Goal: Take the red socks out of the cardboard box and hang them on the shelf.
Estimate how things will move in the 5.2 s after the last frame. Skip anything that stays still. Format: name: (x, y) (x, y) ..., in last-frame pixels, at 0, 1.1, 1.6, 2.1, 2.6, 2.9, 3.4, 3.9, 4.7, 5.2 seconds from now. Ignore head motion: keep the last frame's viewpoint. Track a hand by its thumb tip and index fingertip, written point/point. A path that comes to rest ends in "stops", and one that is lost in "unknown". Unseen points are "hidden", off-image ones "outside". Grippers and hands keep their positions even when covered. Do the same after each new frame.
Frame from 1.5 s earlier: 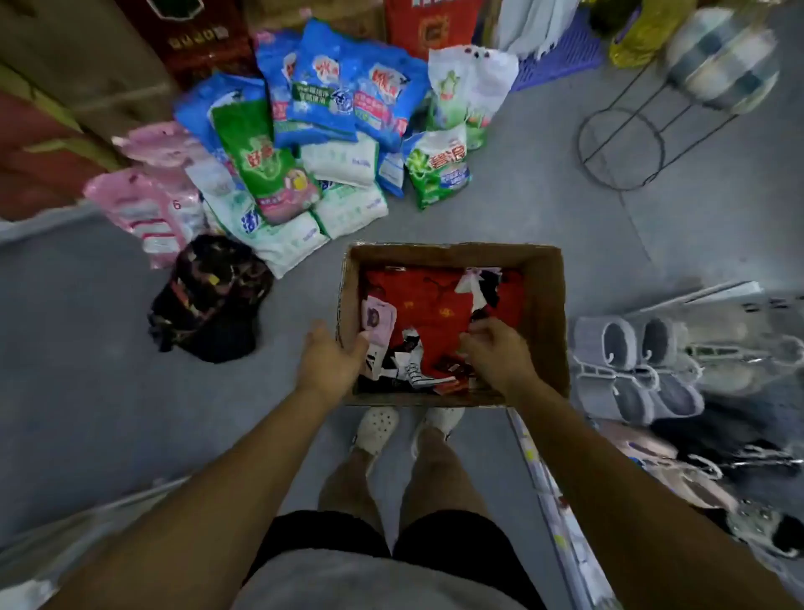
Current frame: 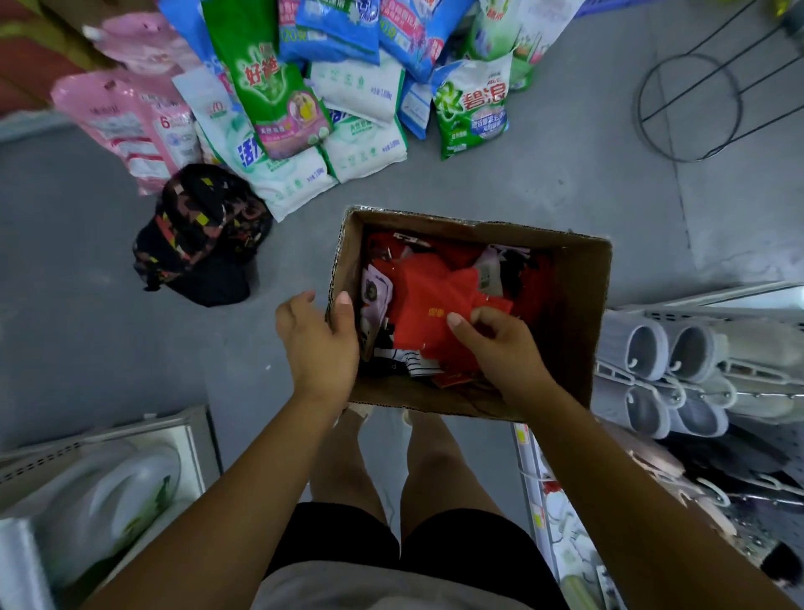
red socks with small gold lettering: (433, 308) (462, 355) outside outside outside outside outside outside outside hidden
red socks with gold emblem: hidden (642, 508) outside outside outside outside outside outside outside hidden
left hand: (342, 298)/(317, 295) (463, 363)/(476, 337) outside outside outside outside outside outside outside unknown
right hand: (455, 315)/(461, 340) (712, 567)/outside outside outside outside outside outside outside outside unknown

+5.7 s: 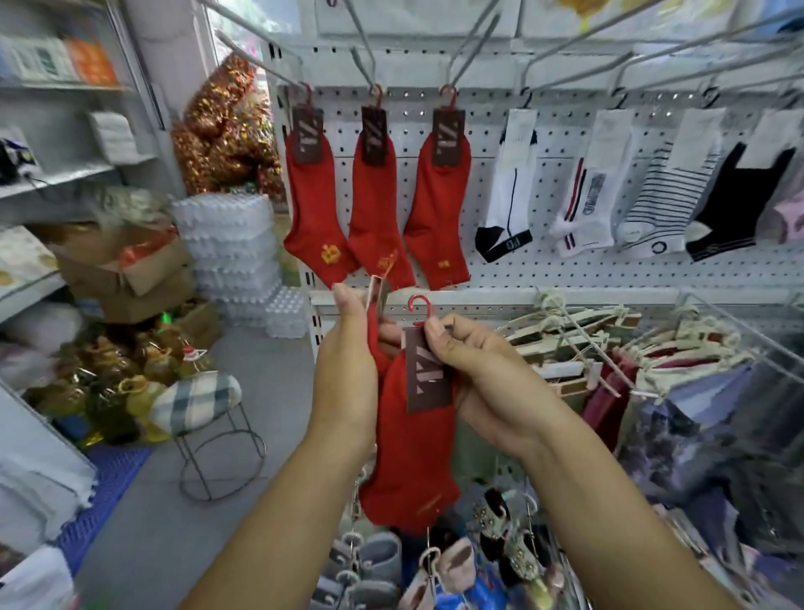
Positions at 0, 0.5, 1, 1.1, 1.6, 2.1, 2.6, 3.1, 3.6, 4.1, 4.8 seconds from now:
red socks with small gold lettering: (376, 346) (309, 351) (258, 315) (251, 307) (261, 322) (289, 322) (299, 289) (314, 297) (399, 312) (483, 279) (463, 229)
red socks with gold emblem: (412, 434) (411, 367) (381, 308) (374, 298) (405, 335) (422, 305) (375, 209) (378, 196) stops
left hand: (354, 280)/(407, 308) (279, 233)/(319, 241) (225, 178)/(250, 197) (217, 176)/(241, 194) (217, 205)/(239, 218) (259, 214)/(285, 227) (262, 170)/(292, 187) (275, 182)/(303, 195) (385, 184)/(408, 207) (440, 136)/(440, 168) (409, 113)/(391, 66)
right hand: (423, 324)/(404, 336) (405, 257)/(398, 275) (373, 194)/(373, 210) (368, 191)/(371, 207) (392, 223)/(397, 245) (437, 222)/(430, 231) (388, 102)/(380, 93) (391, 121)/(410, 121) (430, 215)/(418, 248) (502, 168)/(502, 186) (470, 131)/(471, 144)

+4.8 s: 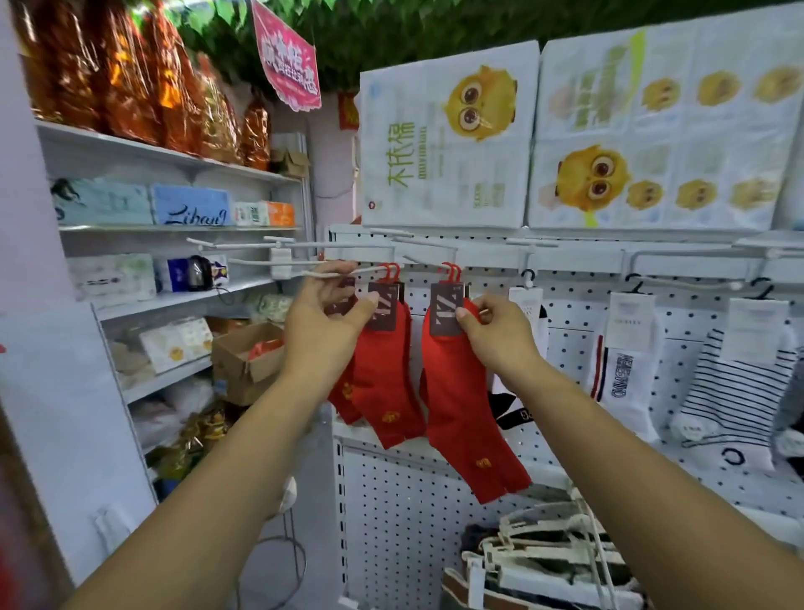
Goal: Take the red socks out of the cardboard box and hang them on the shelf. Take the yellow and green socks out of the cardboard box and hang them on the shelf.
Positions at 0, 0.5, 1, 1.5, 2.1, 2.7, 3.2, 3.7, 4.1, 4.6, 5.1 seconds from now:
red socks with small gold lettering: (460, 392) (451, 377) (467, 416) stops
left hand: (376, 300)/(358, 270) (372, 309)/(356, 273) (294, 379)/(286, 332) outside outside outside outside outside outside outside outside
right hand: (458, 307)/(462, 317) (457, 312)/(463, 321) (418, 388)/(425, 373) outside outside outside outside outside outside outside outside

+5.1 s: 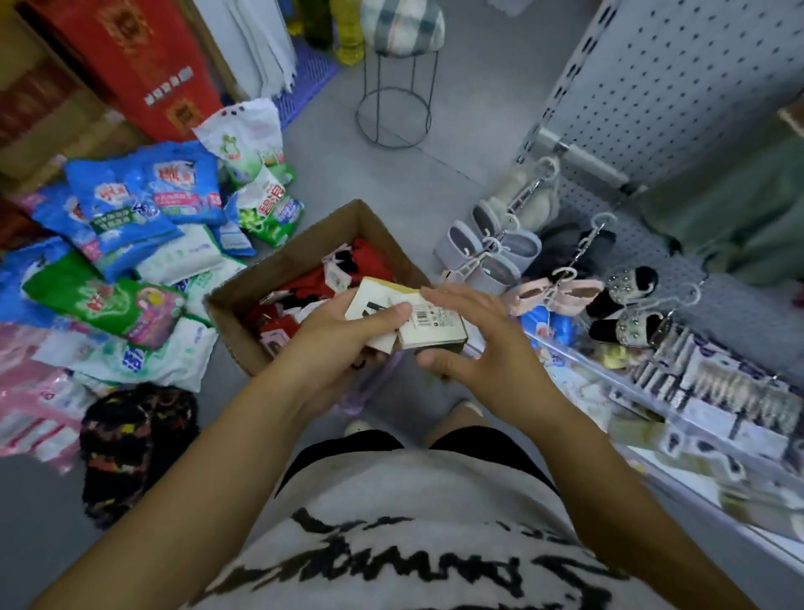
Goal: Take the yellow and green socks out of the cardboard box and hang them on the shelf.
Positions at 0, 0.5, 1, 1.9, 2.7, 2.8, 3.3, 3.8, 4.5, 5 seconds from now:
yellow bear socks: (379, 308) (613, 314) outside outside hidden hidden outside hidden hidden hidden
green bear socks: (435, 327) outside outside hidden hidden hidden hidden hidden hidden hidden
left hand: (402, 311)/(406, 301) (631, 346)/(638, 314) outside unknown
right hand: (418, 357)/(422, 295) outside/(744, 338) outside unknown

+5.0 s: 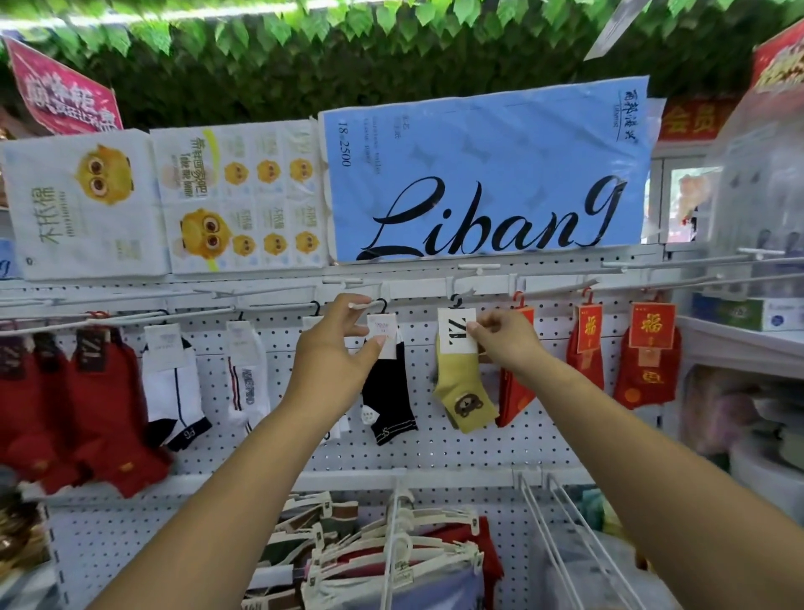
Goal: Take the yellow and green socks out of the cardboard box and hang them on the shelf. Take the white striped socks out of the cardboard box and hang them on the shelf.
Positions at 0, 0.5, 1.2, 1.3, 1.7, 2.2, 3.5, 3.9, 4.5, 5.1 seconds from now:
left hand: (381, 336)/(373, 303) (379, 344)/(371, 299) outside outside unknown
right hand: (470, 322)/(470, 328) (481, 344)/(489, 342) outside outside unknown

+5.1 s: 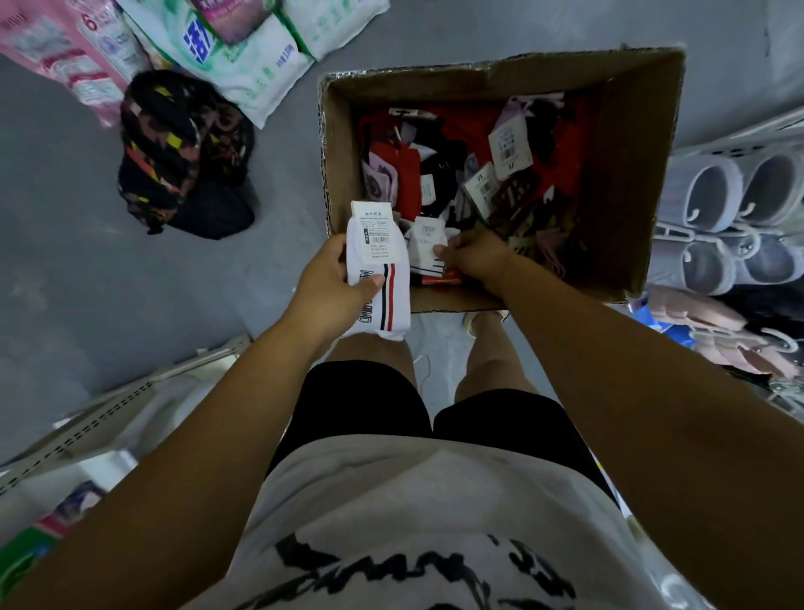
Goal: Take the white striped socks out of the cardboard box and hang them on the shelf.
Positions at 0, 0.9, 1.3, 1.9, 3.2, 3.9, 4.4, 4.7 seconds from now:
white socks with red and black stripes: (376, 273) (657, 334) (720, 449) outside outside hidden hidden hidden
white socks with thin black stripes: (428, 248) (706, 349) (777, 468) outside outside hidden hidden hidden
left hand: (380, 275)/(365, 237) (696, 346)/(679, 277) (784, 426)/(794, 353) outside unknown
right hand: (436, 247)/(446, 253) (761, 349)/(749, 344) outside/(794, 429) outside outside unknown

